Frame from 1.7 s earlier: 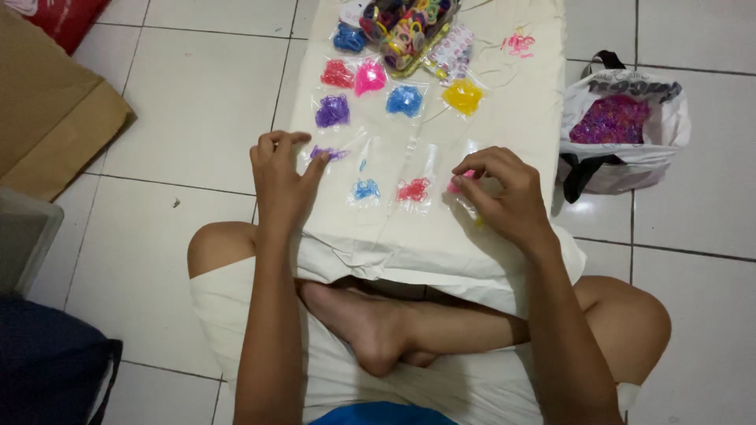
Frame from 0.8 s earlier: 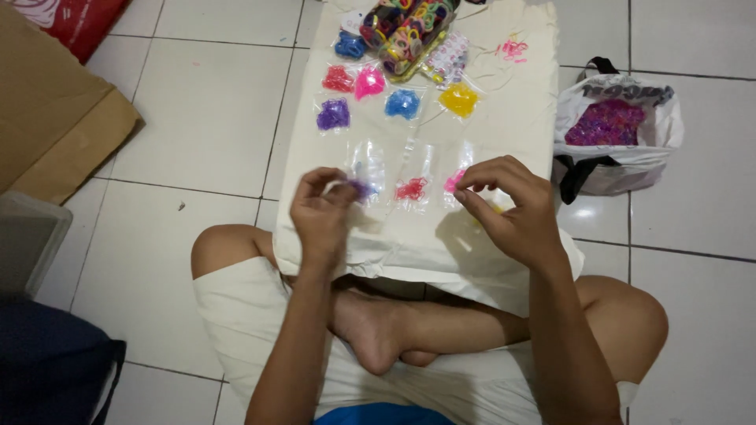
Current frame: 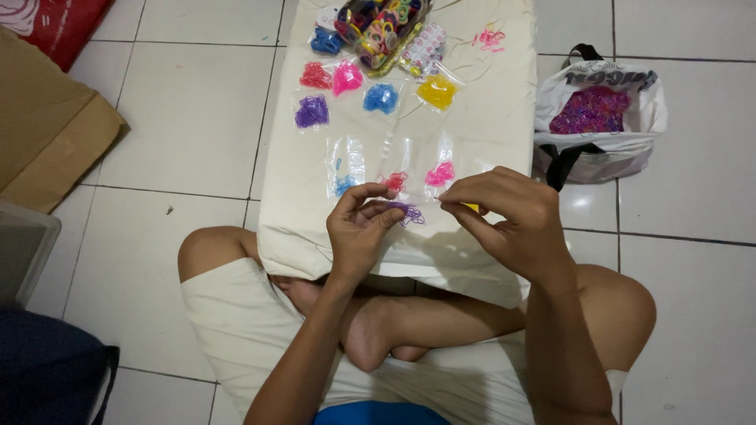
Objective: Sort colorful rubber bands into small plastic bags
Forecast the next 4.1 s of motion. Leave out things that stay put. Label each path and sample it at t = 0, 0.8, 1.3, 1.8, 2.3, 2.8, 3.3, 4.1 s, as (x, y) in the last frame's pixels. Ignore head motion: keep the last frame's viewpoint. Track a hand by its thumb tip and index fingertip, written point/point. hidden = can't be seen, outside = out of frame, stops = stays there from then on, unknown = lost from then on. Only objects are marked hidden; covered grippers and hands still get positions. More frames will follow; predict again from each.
small clear bag with a few purple rubber bands: (409, 213) (414, 215) (419, 217) (412, 229) (417, 237) (356, 202) (375, 220) (406, 234)
left hand: (403, 212)/(383, 187) (413, 218)/(391, 195) (418, 221)/(399, 196) (437, 230)/(427, 201) (435, 220)/(426, 198) (350, 178)/(336, 167) (376, 200)/(360, 184) (415, 220)/(403, 199)
right hand: (452, 196)/(442, 202) (455, 197)/(446, 201) (457, 211)/(448, 206) (456, 220)/(448, 214) (452, 218)/(445, 208) (462, 215)/(460, 201) (438, 217)/(437, 215) (436, 203)/(433, 201)

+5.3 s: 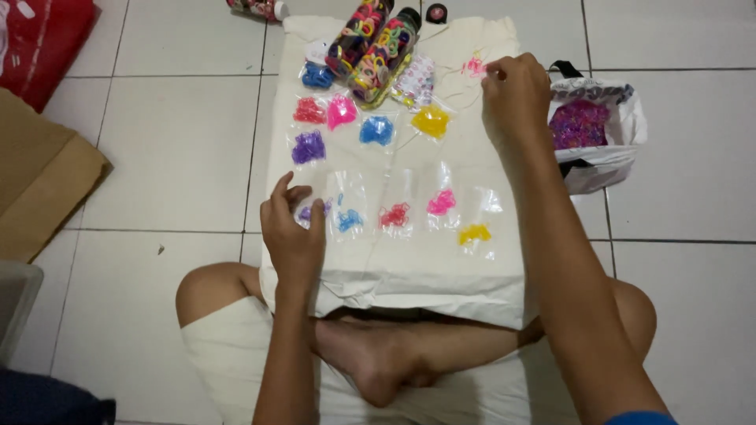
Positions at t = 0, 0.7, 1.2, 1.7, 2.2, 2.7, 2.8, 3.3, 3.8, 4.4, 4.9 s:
left hand: (318, 207)/(293, 174) (316, 196)/(300, 171) (316, 195)/(299, 170) (318, 196)/(299, 170) (314, 195)/(299, 170) (309, 195)/(298, 171) (311, 195)/(298, 172) (313, 195)/(298, 169) (328, 200)/(303, 169) (419, 233)/(392, 200) (441, 224)/(414, 196)
right hand: (490, 78)/(487, 76) (489, 79)/(484, 69) (485, 76)/(486, 77) (482, 72)/(483, 69) (501, 70)/(500, 70) (504, 86)/(493, 82) (500, 86)/(495, 80) (482, 78)/(479, 78) (485, 80)/(488, 79) (441, 153)/(445, 152) (458, 174)/(463, 172)

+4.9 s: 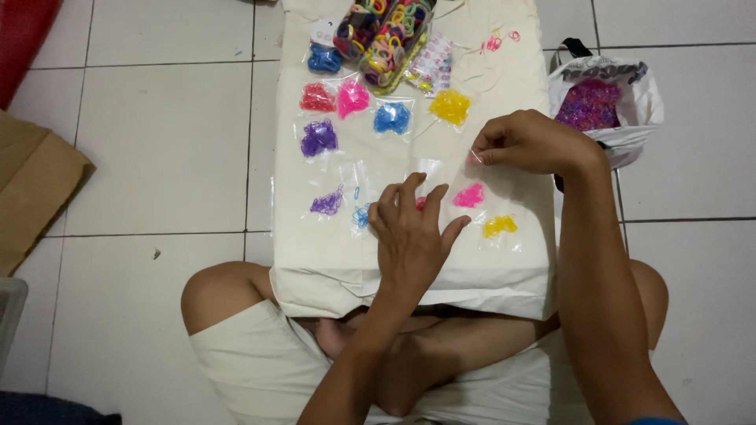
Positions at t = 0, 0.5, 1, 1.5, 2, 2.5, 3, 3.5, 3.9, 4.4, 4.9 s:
small clear bag with a few pink rubber bands: (469, 194) (469, 195) (471, 198) (474, 206) (473, 217) stops
left hand: (471, 217)/(442, 188) (468, 218)/(447, 195) (468, 221)/(449, 199) (469, 217)/(451, 211) (454, 213)/(445, 201) (450, 213)/(439, 192) (454, 216)/(436, 188) (439, 223)/(401, 180) (438, 228)/(409, 186) (439, 226)/(414, 196) (435, 228)/(413, 192)
right hand: (483, 163)/(487, 160) (486, 159)/(484, 167) (489, 182)/(493, 181) (495, 176)/(500, 183) (512, 114)/(512, 99) (512, 41)/(509, 44) (506, 105)/(503, 100) (453, 140)/(452, 139) (444, 164)/(446, 163) (450, 185)/(454, 178) (498, 83)/(502, 56)

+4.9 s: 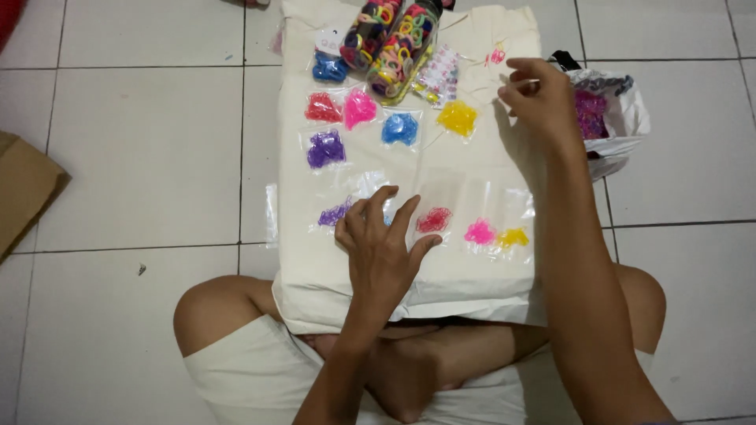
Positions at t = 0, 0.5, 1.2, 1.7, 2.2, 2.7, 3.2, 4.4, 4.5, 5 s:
right hand: (500, 94)/(503, 67) (506, 65)/(505, 62) (508, 70)/(504, 59) (498, 64)/(504, 53) (512, 60)/(510, 62) (524, 58)/(518, 54) (522, 83)/(513, 73) (523, 57)/(512, 56) (508, 74)/(501, 58) (500, 71)/(498, 66)

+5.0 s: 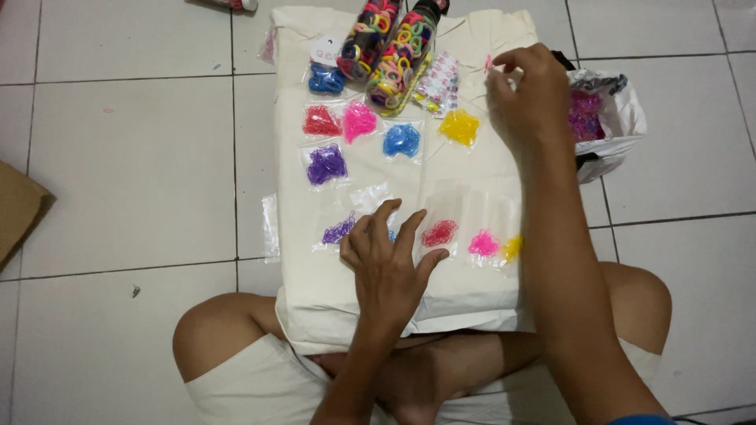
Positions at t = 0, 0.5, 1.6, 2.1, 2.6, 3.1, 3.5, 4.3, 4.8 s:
loose pink and red rubber bands: (489, 64) (492, 63) (504, 73) (500, 71) (500, 71) (500, 71) (498, 73) (500, 65) (500, 65)
right hand: (497, 79)/(495, 74) (487, 71)/(498, 67) (528, 79)/(520, 87) (513, 88)/(513, 77) (523, 78)/(520, 83) (520, 82)/(525, 70) (503, 85)/(509, 85) (500, 101)/(505, 89) (467, 185)/(471, 179)

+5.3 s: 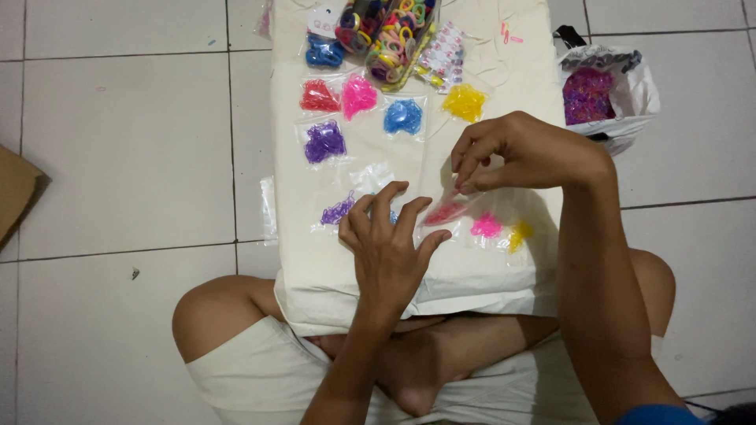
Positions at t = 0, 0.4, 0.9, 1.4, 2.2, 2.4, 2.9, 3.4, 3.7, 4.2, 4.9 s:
right hand: (470, 196)/(468, 191) (483, 132)/(472, 126) (509, 45)/(508, 36) (508, 58)/(513, 56) (468, 164)/(463, 164) (462, 176)/(458, 177) (493, 134)/(487, 117) (504, 37)/(501, 31) (511, 34)/(511, 29) (535, 24)/(530, 15) (518, 58)/(518, 63)

